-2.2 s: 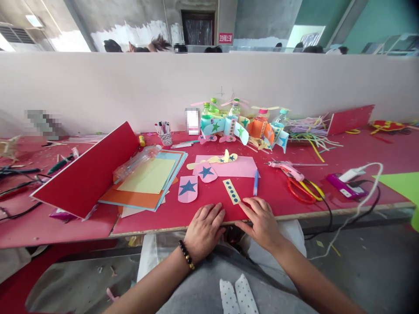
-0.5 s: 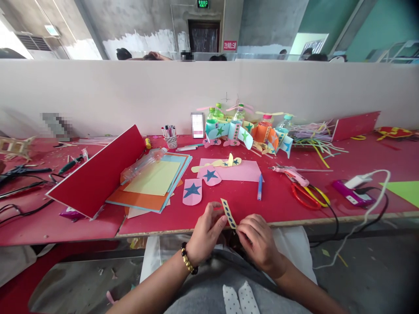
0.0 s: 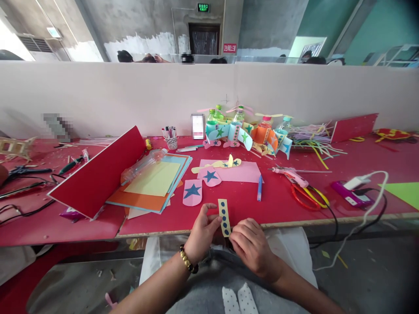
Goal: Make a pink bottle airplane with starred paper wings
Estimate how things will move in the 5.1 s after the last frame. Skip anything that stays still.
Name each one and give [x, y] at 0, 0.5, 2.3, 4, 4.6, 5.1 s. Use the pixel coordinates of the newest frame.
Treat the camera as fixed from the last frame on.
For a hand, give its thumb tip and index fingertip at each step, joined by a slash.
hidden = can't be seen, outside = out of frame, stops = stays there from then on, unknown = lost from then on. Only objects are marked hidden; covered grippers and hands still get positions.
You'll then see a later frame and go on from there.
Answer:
yellow paper strip with blue dots: [224, 218] [224, 220] [238, 194] [237, 195] [234, 199] [234, 198]
red and yellow scissors: [305, 192] [305, 192] [305, 192] hidden hidden [277, 223]
left hand: [222, 214]/[224, 211] [223, 216]/[225, 214] [241, 184]/[240, 189] [243, 183]/[243, 186] stops

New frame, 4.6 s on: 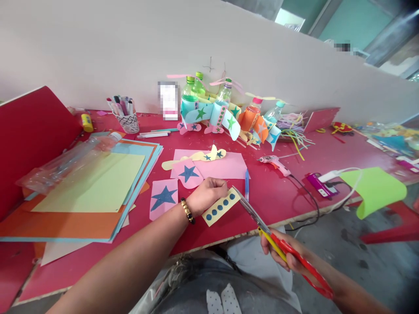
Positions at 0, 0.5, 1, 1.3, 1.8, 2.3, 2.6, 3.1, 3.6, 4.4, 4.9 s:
yellow paper strip with blue dots: [221, 207] [221, 206] [221, 206] [223, 208] [224, 227] [243, 192] [238, 188] [230, 183] stops
red and yellow scissors: hidden [271, 236] [271, 235] [273, 231] [253, 196] [278, 189] [276, 192] [276, 222] [260, 242] stops
left hand: [233, 189]/[233, 192] [234, 189]/[234, 191] [234, 190]/[234, 192] [235, 192]/[235, 195] [242, 213]/[241, 214] [233, 181]/[238, 189] [237, 189]/[239, 189] [231, 183]/[232, 185] stops

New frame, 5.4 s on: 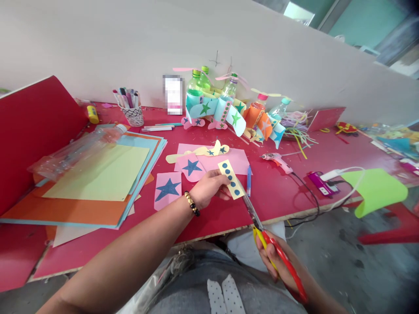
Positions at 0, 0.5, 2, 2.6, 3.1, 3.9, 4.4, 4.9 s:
yellow paper strip with blue dots: [231, 180] [231, 180] [235, 186] [239, 191] stops
red and yellow scissors: [263, 233] [263, 232] [262, 228] [261, 226] [262, 227] [263, 226] [281, 193] [278, 187]
left hand: [234, 176]/[235, 179] [234, 177]/[235, 180] [240, 181]/[240, 184] [244, 187]/[244, 192] unknown
right hand: [266, 245]/[260, 254] [267, 243]/[259, 250] [268, 239]/[256, 244] [266, 235]/[254, 241] [267, 236]/[256, 243] [267, 233]/[257, 243] [257, 205]/[263, 202] [260, 198]/[266, 197]

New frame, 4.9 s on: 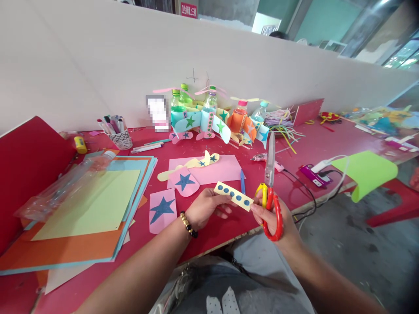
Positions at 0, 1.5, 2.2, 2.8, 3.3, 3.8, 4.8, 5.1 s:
yellow paper strip with blue dots: [234, 196] [221, 195] stops
red and yellow scissors: [268, 189] [262, 185] [257, 183] stops
long pink paper sheet: [207, 172] [207, 172] [207, 172] [204, 171] [208, 164] [212, 166] [215, 133] [235, 139]
pink paper wing with blue star: [162, 209] [162, 209] [162, 209] [162, 209] [169, 182] [170, 182] [167, 185] [168, 185]
left hand: [233, 195]/[234, 199] [118, 223]/[108, 209] [118, 226]/[105, 212] [161, 254]/[162, 228] [176, 218]/[173, 198] stops
right hand: [253, 204]/[258, 201] [267, 191]/[272, 186] [247, 185]/[247, 178] [213, 169]/[207, 162] [216, 160]/[210, 149] [225, 160]/[224, 156] [240, 143]/[243, 140] [258, 154]/[263, 152]

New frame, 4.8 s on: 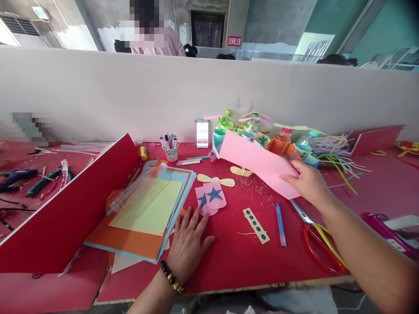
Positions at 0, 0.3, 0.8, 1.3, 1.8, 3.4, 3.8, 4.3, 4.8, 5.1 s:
yellow paper strip with blue dots: [256, 225] [256, 225] [256, 225] [251, 209] hidden [251, 208] stops
long pink paper sheet: [260, 163] [282, 174] [304, 201] [305, 211] [272, 248] [237, 262] [234, 267] [233, 271] stops
clear plastic bottle: [137, 188] [137, 188] [137, 188] [137, 188] [137, 188] hidden [223, 264] [233, 271] [225, 267] [222, 260]
pink paper wing with blue star: [204, 201] [204, 201] [220, 193] stops
pink paper wing with blue star: [215, 194] [215, 194] [230, 188] stops
left hand: [208, 234]/[207, 215] [210, 235]/[209, 215] [231, 228]/[228, 207] [261, 247]/[259, 222] [167, 191]/[161, 174] unknown
right hand: [284, 174]/[287, 170] [307, 192]/[313, 190] [333, 227]/[335, 218] [336, 240]/[336, 230] [302, 260]/[288, 245] [255, 239]/[256, 233] [261, 252]/[255, 236] [262, 262]/[260, 220] [263, 262]/[258, 232] [260, 255]/[255, 237]

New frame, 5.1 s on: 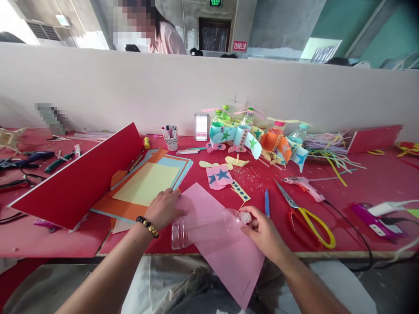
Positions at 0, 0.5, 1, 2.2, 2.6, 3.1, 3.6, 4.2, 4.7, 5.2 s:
long pink paper sheet: [219, 239] [212, 222] [208, 218] [205, 211] [203, 210] [206, 213] [209, 222] [210, 224] stops
clear plastic bottle: [208, 229] [212, 218] [215, 217] [217, 228] [210, 223] [210, 225] [212, 233] [214, 235] stops
left hand: [184, 205]/[181, 197] [185, 184]/[182, 179] [194, 221]/[188, 201] [191, 240]/[189, 244] [192, 226]/[189, 220] [190, 224]/[190, 217] [194, 230]/[195, 223] [203, 244]/[196, 222] [200, 264]/[196, 225] [203, 195]/[201, 189]
right hand: [243, 227]/[241, 214] [241, 226]/[244, 218] [245, 223]/[247, 213] [246, 232]/[243, 214] [223, 219]/[224, 204] [224, 212]/[225, 210] [226, 217]/[236, 228] [227, 256]/[219, 223] [227, 249]/[219, 225] [227, 251]/[220, 225]

